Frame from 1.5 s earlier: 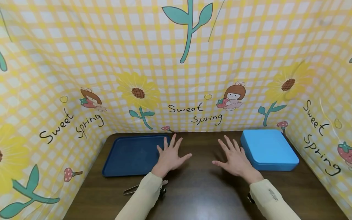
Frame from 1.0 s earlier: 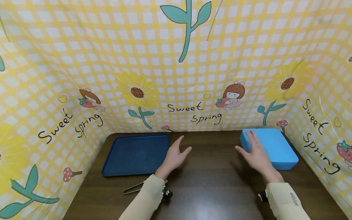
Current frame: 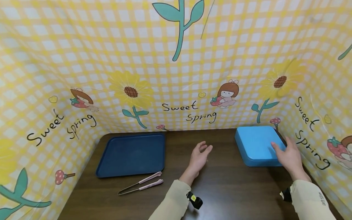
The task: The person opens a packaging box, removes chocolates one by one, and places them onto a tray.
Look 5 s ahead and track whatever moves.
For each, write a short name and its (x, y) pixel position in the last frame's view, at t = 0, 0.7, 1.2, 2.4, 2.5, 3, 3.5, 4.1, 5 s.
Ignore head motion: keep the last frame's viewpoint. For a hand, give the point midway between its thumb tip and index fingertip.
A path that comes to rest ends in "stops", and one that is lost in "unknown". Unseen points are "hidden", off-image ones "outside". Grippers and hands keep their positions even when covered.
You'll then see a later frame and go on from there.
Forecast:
blue square tin box with chocolates: (262, 154) (261, 155) (254, 159) (242, 165) (241, 165) (232, 166) (224, 166) (217, 166) (207, 164)
light blue square lid: (262, 143) (262, 144) (254, 148) (242, 154) (241, 154) (232, 155) (223, 155) (216, 154) (207, 153)
left hand: (202, 143) (212, 149) (216, 151) (217, 159) (215, 158) (207, 160) (199, 160) (191, 160) (182, 159)
right hand: (273, 139) (275, 146) (266, 151) (253, 156) (252, 157) (242, 157) (233, 157) (225, 157) (216, 156)

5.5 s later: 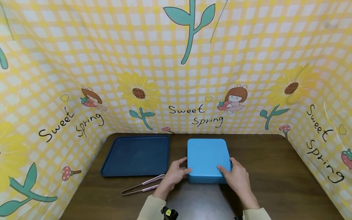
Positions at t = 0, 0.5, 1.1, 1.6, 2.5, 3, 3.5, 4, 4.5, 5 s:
left hand: (184, 162) (183, 162) (181, 160) (181, 153) (181, 156) stops

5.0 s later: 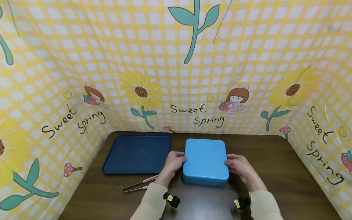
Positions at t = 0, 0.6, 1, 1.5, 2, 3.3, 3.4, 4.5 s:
light blue square lid: (206, 159) (207, 159) (206, 158) (206, 157) (206, 158) (208, 152) stops
left hand: (180, 155) (180, 155) (180, 155) (179, 155) (180, 154) (179, 148) (179, 147) (179, 145)
right hand: (218, 158) (219, 157) (219, 157) (219, 155) (219, 155) (221, 147) stops

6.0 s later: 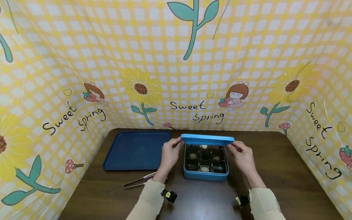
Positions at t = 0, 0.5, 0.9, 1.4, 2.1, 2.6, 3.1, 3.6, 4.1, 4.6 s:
light blue square lid: (207, 139) (207, 139) (206, 141) (207, 143) (208, 148) (212, 146) (224, 144) (238, 146) (247, 149) (253, 152)
left hand: (178, 139) (178, 138) (178, 138) (179, 140) (180, 144) (184, 144) (197, 143) (211, 147) (222, 148) (232, 151)
right hand: (221, 143) (222, 141) (222, 142) (222, 144) (222, 146) (227, 144) (241, 144) (257, 147) (266, 151) (273, 154)

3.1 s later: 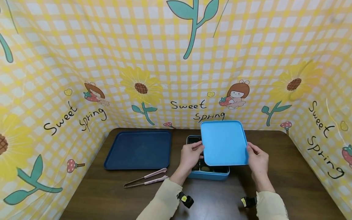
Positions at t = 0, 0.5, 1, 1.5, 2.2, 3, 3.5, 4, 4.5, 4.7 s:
light blue square lid: (225, 143) (239, 146) (248, 149) (255, 152) (254, 157) stops
left hand: (197, 143) (212, 146) (222, 148) (233, 151) (241, 155) (242, 157) (242, 158) (242, 157) (233, 140) (223, 136)
right hand: (242, 143) (258, 146) (267, 150) (274, 153) (272, 158) (270, 161) (269, 161) (270, 159) (265, 145) (255, 139)

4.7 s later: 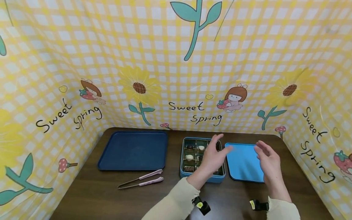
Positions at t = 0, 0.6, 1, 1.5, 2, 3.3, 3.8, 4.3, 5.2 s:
metal tongs with pink tips: (141, 180) (141, 180) (141, 180) (141, 180) (141, 180) (141, 180) (141, 181) (139, 182) (151, 163)
left hand: (221, 139) (185, 137) (176, 141) (171, 147) (166, 156) (153, 176) (142, 179) (139, 182) (152, 160)
right hand: (251, 142) (225, 145) (220, 148) (218, 150) stops

